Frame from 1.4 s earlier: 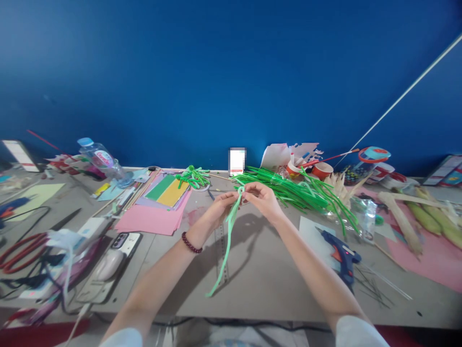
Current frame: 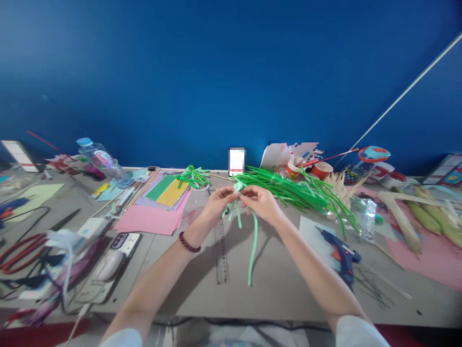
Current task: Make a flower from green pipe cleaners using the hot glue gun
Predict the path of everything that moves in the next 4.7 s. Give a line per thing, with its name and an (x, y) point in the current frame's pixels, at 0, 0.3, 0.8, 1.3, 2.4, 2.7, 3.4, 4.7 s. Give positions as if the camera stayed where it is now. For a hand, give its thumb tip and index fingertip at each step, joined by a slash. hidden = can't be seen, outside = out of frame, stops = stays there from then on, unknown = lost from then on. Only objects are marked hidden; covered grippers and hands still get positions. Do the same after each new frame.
light green pipe cleaner flower: (238, 196) (237, 197) (229, 199) (236, 207) (230, 214) (231, 215) (233, 215) (232, 218)
blue hot glue gun: (343, 254) (343, 254) (343, 254) (343, 254) (343, 254) (343, 256) (337, 244) (265, 242)
left hand: (239, 195)/(237, 193) (238, 194)/(237, 195) (233, 192)/(234, 195) (238, 199)/(239, 199) (235, 215)/(233, 213) (236, 216)/(233, 215) (235, 216)/(236, 217) (235, 222)/(238, 220)
right hand: (240, 198)/(242, 196) (242, 195)/(242, 197) (234, 208)/(228, 194) (244, 205)/(244, 204) (341, 265)/(352, 275) (335, 259)/(343, 273) (316, 252)/(319, 250) (257, 247)/(255, 248)

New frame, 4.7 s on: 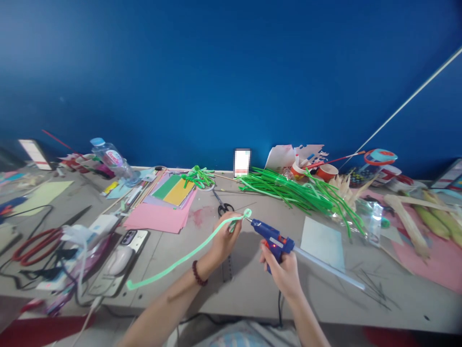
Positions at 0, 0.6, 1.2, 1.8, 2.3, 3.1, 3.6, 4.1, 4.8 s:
right hand: (263, 246)/(261, 248) (262, 248)/(264, 263) (262, 246)/(263, 263) (262, 247)/(263, 263) (262, 246)/(268, 267) (266, 248)/(261, 247) (271, 243)/(264, 247) (266, 242)/(261, 249) (264, 244)/(263, 263)

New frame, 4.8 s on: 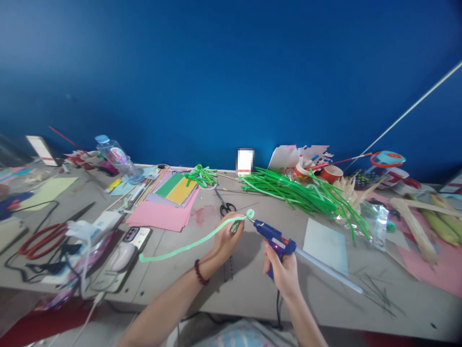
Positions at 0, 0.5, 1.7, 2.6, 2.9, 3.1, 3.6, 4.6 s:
right hand: (266, 244)/(265, 264) (266, 245)/(266, 270) (265, 249)/(263, 264) (264, 249)/(265, 269) (265, 249)/(264, 266) (263, 250)/(264, 267) (260, 253)/(259, 257) (267, 247)/(260, 251)

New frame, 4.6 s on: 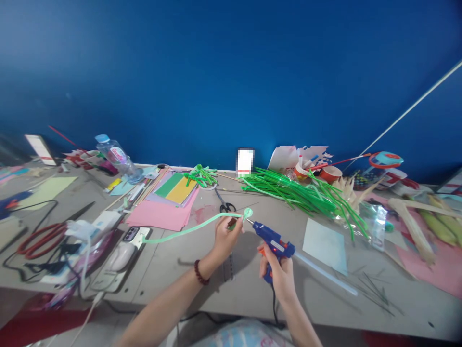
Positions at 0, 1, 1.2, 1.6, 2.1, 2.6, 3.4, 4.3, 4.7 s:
blue hot glue gun: (274, 242) (290, 238) (296, 243) (336, 244) (324, 239) (336, 246) (310, 236) stops
pale blue paper sheet: (324, 245) (324, 245) (324, 245) (324, 245) (324, 245) (324, 245) (298, 231) stops
left hand: (241, 218)/(243, 220) (247, 225)/(249, 226) (241, 214)/(241, 219) (240, 212)/(238, 218) (237, 211)/(236, 216) (240, 212)/(238, 216) (238, 214)/(238, 217) (242, 215)/(240, 214) (242, 216)/(238, 212)
right hand: (266, 246)/(260, 250) (284, 244)/(275, 248) (291, 248)/(280, 250) (336, 238)/(327, 253) (326, 239)/(325, 257) (341, 244)/(335, 248) (318, 237)/(318, 255) (251, 213)/(248, 205) (241, 223)/(245, 227)

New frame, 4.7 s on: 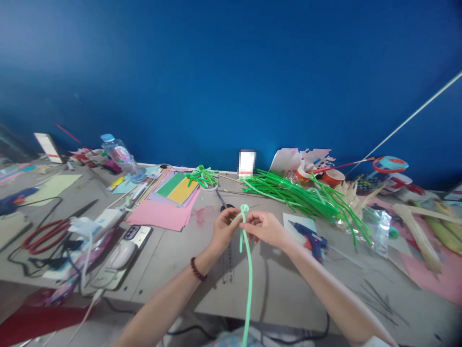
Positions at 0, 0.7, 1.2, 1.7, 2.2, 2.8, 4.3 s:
left hand: (243, 217)/(239, 213) (243, 216)/(243, 216) (242, 218)/(240, 221) (243, 219)/(242, 222) (244, 217)/(241, 214) (242, 216)/(241, 219) (247, 217)/(245, 223)
right hand: (242, 224)/(246, 228) (250, 220)/(249, 226) (251, 217)/(249, 220) (252, 215)/(250, 218) (254, 218)/(252, 223) (250, 219)/(249, 222) (250, 212)/(243, 210)

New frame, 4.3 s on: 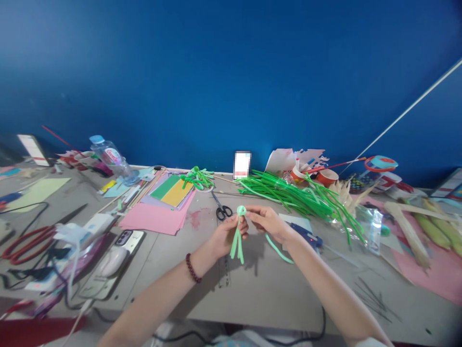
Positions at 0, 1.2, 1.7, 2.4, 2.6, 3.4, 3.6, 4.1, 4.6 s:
light green pipe cleaner flower: (240, 220) (248, 201) (247, 203) (246, 209) stops
left hand: (242, 219)/(240, 225) (247, 206)/(246, 203) (246, 206)/(246, 208) (246, 210)/(244, 213) (246, 210)/(244, 212) (246, 209)/(244, 214) (246, 210)/(245, 215) (247, 213)/(245, 210) (245, 213)/(247, 215)
right hand: (245, 214)/(238, 212) (250, 203)/(249, 205) (249, 206)/(248, 206) (247, 210)/(249, 213) (246, 211)/(248, 210) stops

